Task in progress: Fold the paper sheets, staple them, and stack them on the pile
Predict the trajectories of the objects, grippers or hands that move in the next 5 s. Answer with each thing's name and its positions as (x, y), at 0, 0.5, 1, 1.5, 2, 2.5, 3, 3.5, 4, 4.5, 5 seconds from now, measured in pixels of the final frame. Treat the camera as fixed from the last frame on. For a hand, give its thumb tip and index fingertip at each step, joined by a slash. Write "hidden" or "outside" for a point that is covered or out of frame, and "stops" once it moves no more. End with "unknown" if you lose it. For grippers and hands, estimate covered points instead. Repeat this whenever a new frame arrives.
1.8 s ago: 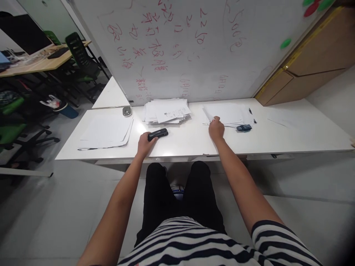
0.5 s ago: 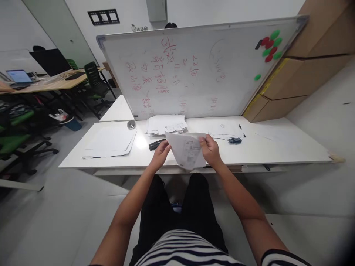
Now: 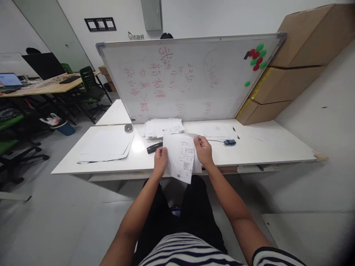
black stapler: (155, 147) (155, 147) (155, 147) (155, 147) (155, 147) (157, 147) (160, 152) (160, 153) (160, 156) (158, 154) (161, 154)
printed form sheets with QR code: (180, 156) (181, 148) (179, 146) (175, 146) (173, 149) (192, 169) (183, 168) (179, 170) stops
left hand: (165, 148)/(166, 149) (170, 147)/(167, 145) (169, 146)/(167, 146) (168, 148)/(163, 149) (166, 152)/(165, 149) (160, 148)/(157, 145) (160, 153)/(159, 150) (162, 157)/(162, 152) (164, 141)/(163, 145) (172, 146)/(170, 151) (153, 136)/(157, 141)
right hand: (195, 139)/(194, 136) (198, 139)/(197, 132) (189, 142)/(193, 135) (183, 149)/(186, 143) (185, 161)/(185, 156) (202, 174)/(202, 173) (195, 171)/(194, 170) (191, 171)/(190, 168) (190, 169)/(189, 167) (195, 165)/(194, 166) (190, 168)/(191, 165)

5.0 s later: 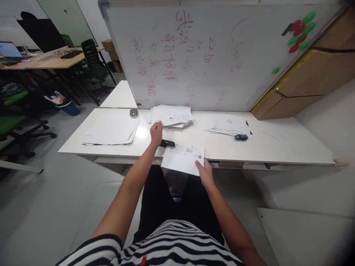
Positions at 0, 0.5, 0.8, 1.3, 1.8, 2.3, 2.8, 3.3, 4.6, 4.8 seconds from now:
black stapler: (167, 143) (167, 144) (167, 143) (167, 144) (168, 144) (168, 142) (168, 142) (167, 142) (160, 139) (160, 139)
printed form sheets with QR code: (184, 159) (197, 149) (200, 152) (196, 121) (175, 115) stops
paper sheets with round logo: (229, 123) (229, 123) (229, 123) (229, 123) (229, 123) (229, 124) (224, 124) (219, 121) (186, 152) (185, 153)
left hand: (160, 124)/(163, 129) (164, 141)/(165, 139) (164, 142)/(165, 139) (169, 148)/(164, 141) (169, 146)/(164, 142) (168, 145)/(163, 141) (168, 145)/(163, 141) (168, 145)/(163, 141) (163, 158)/(165, 157) (169, 159)/(177, 160)
right hand: (196, 160)/(196, 157) (211, 151)/(212, 148) (213, 155)/(213, 152) (207, 124)/(208, 120) (200, 119)/(206, 110) (210, 130)/(213, 128) (215, 131)/(214, 128) (212, 128)/(216, 125) (188, 162)/(184, 157) (189, 166)/(184, 161)

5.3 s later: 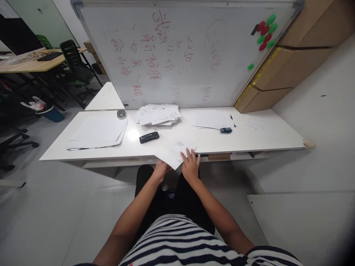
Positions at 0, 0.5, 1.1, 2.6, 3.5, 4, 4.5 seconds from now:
black stapler: (149, 137) (149, 137) (149, 137) (148, 137) (152, 141) (152, 145) (152, 145)
paper sheets with round logo: (175, 151) (177, 154) (179, 156) (180, 147) (174, 155) (168, 158) (170, 157)
left hand: (173, 159)/(173, 159) (169, 158)/(170, 162) (170, 161)/(168, 157) (158, 140)/(155, 135) (155, 142)/(154, 138) (156, 144)/(155, 143) (160, 135)/(157, 140)
right hand: (185, 162)/(180, 153) (187, 164)/(182, 155) (183, 172)/(181, 165) (191, 153)/(190, 153) (187, 158)/(186, 155) (181, 159)/(180, 157) (182, 158)/(181, 157)

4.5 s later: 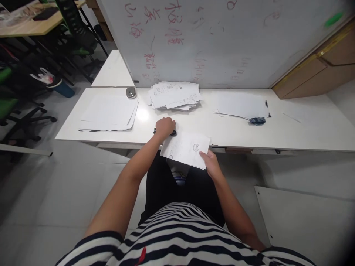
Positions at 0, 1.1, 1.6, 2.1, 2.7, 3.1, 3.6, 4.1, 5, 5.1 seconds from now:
paper sheets with round logo: (186, 149) (197, 156) (199, 144) (178, 96) (179, 93) stops
paper sheets with printed text lines: (240, 104) (240, 104) (240, 104) (240, 104) (240, 104) (243, 105) (244, 102) (242, 104) (187, 123) (188, 124)
left hand: (174, 121)/(171, 127) (159, 123)/(162, 127) (159, 122)/(163, 127) (159, 122)/(161, 128) (158, 121)/(162, 127) (158, 121)/(162, 127) (158, 123)/(161, 127) (158, 122)/(161, 127) (190, 132)/(187, 140) (191, 132)/(187, 139)
right hand: (200, 152)/(198, 149) (213, 159)/(212, 156) (216, 149)/(215, 144) (195, 95)/(203, 89) (222, 112)/(228, 108) (227, 110)/(228, 108) (227, 110)/(228, 108) (228, 108)/(227, 107) (187, 144)/(195, 129) (188, 145)/(196, 129)

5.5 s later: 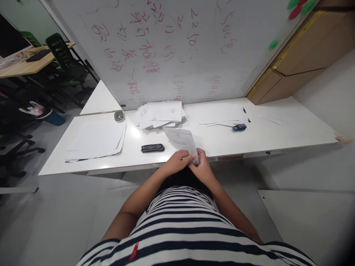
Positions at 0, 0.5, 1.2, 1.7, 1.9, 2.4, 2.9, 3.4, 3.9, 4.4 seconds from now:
paper sheets with printed text lines: (183, 143) (194, 136) (193, 143) (191, 146) (192, 155) (184, 161) (174, 161) (173, 161) (173, 161) (210, 141)
left hand: (195, 156)/(197, 159) (183, 146)/(182, 138) (177, 144)/(175, 138) (174, 147)/(172, 141) (165, 149)/(162, 140) (157, 150)/(155, 146) (157, 150)/(155, 146) (151, 133)/(153, 138) (165, 136)/(162, 143) (151, 141)/(155, 145)
right hand: (188, 160)/(195, 148) (206, 148)/(203, 144) (208, 144)/(209, 139) (206, 149)/(206, 145) (207, 156)/(206, 153) (199, 162)/(199, 160) (188, 159)/(186, 157) (187, 159)/(186, 156) (186, 159)/(184, 156) (228, 138)/(226, 137)

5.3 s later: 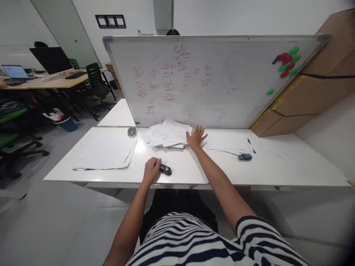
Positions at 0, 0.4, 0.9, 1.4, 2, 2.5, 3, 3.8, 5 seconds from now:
blank white paper sheets: (228, 143) (228, 143) (231, 143) (229, 143) (194, 155) (205, 159) (199, 163) (194, 182) (182, 182)
left hand: (160, 159)/(160, 164) (161, 158)/(161, 163) (161, 157)/(162, 162) (161, 158)/(162, 162) (177, 166)/(168, 153) (187, 163)/(187, 159) (180, 162)/(177, 163) (172, 164)/(169, 162) (172, 166)/(170, 163)
right hand: (189, 131)/(197, 124) (220, 143)/(226, 138) (211, 149)/(212, 144) (216, 146)/(213, 145) (218, 167)/(215, 167) (218, 175)/(220, 173) (214, 170)/(219, 167) (212, 184)/(212, 182) (195, 182)/(194, 180)

